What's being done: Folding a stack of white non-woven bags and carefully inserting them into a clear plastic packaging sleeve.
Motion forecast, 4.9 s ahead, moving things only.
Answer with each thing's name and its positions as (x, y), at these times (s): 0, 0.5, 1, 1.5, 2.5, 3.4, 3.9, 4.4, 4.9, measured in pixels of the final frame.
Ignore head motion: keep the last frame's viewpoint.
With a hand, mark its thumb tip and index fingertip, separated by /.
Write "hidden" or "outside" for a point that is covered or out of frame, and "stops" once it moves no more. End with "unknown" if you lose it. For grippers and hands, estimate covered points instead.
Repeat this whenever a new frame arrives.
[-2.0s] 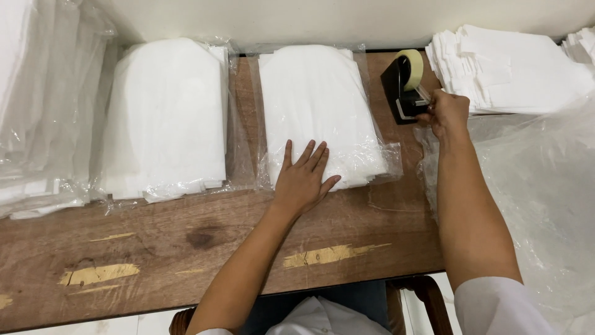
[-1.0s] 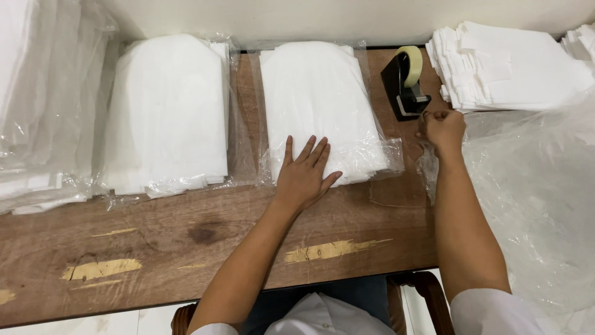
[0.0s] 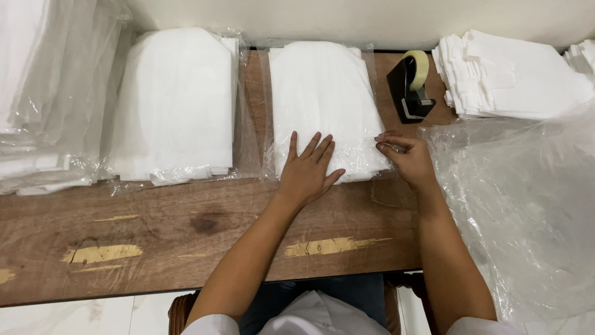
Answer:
left hand: (345, 171)/(335, 144) (345, 170)/(335, 144) (375, 143)/(370, 130) (367, 142)/(365, 140) (366, 139)/(368, 129) stops
right hand: (375, 148)/(377, 139) (380, 148)/(388, 128) (379, 144)/(385, 126) (374, 137)/(377, 127) (373, 135)/(384, 131) (410, 91)/(422, 97) (423, 89)/(422, 97) (429, 87)/(430, 92) (434, 105)/(434, 108)

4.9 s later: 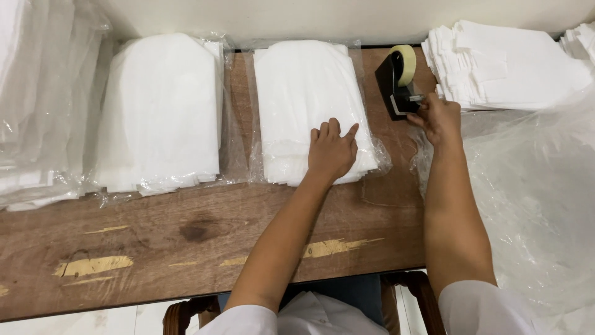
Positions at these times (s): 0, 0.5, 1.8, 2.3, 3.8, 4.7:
strip of clear tape: (416, 97) hidden (306, 159) (272, 144) (250, 147) (262, 143)
left hand: (353, 140)/(355, 128) (352, 141)/(355, 129) (303, 162)/(291, 148) (248, 155)/(238, 147) (259, 155)/(245, 148) (260, 141)/(253, 141)
right hand: (422, 100)/(423, 103) (414, 118)/(413, 129) (320, 160)/(310, 146) (303, 135)/(300, 133) (260, 150)/(250, 128) (269, 147)/(268, 113)

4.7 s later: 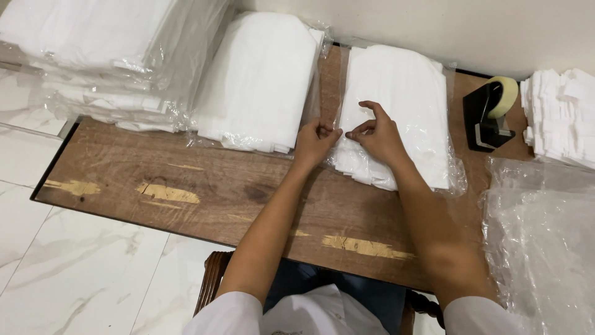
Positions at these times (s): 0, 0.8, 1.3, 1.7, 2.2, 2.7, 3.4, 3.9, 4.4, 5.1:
stack of white bags in clear plastic sleeve: (394, 115) (393, 114) (393, 113) (393, 112) (393, 113) (392, 113) (400, 121) (476, 92) (395, 158) (392, 162)
left hand: (340, 130)/(332, 129) (338, 135)/(332, 134) (337, 135)/(330, 134) (339, 137)/(331, 135) (337, 136)/(331, 134) (336, 135)/(332, 133) (349, 143)/(351, 132) (412, 52)/(404, 38) (374, 133)/(361, 112) (411, 95)/(409, 89)
right hand: (351, 138)/(359, 106) (344, 138)/(364, 107) (341, 145)/(349, 150) (341, 145)/(365, 104) (333, 143)/(341, 131) (351, 136)/(363, 113) (443, 169)/(463, 150) outside (430, 143)/(440, 129) (413, 93)/(412, 88)

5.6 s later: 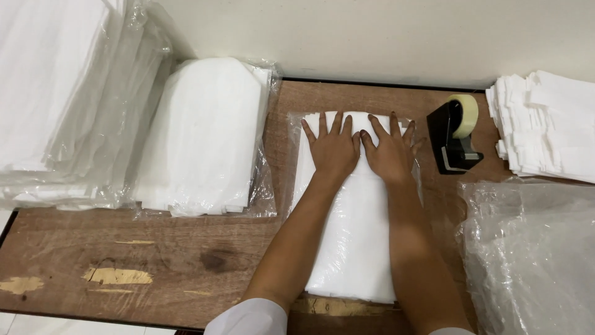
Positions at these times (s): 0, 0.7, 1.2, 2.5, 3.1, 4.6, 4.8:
stack of white bags in clear plastic sleeve: (353, 202) (353, 200) (355, 198) (354, 196) (353, 197) (336, 238) (345, 226)
left hand: (356, 132)/(348, 118) (354, 133)/(345, 117) (317, 128)/(323, 118) (327, 127)/(310, 113) (327, 125)/(308, 115) (297, 298)/(278, 251) (301, 309)/(281, 253)
right hand: (364, 131)/(370, 118) (365, 131)/(377, 116) (380, 130)/(389, 119) (391, 133)/(404, 122) (389, 127)/(405, 121) (397, 198)/(410, 188) (395, 221)/(415, 206)

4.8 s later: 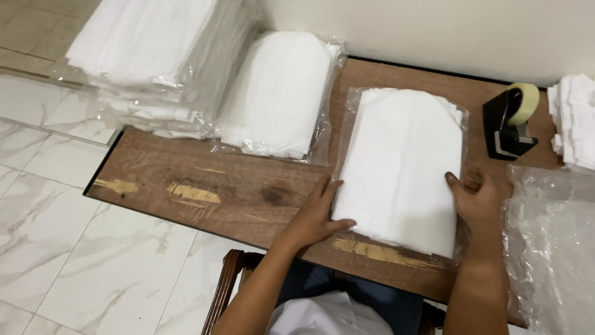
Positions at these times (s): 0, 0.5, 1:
stack of white bags in clear plastic sleeve: (402, 169) (415, 190) (387, 149)
left hand: (355, 224)/(341, 180) (343, 243)/(343, 198) (262, 202)/(278, 168)
right hand: (449, 175)/(469, 168) (466, 199)/(476, 186) (453, 162)/(445, 162)

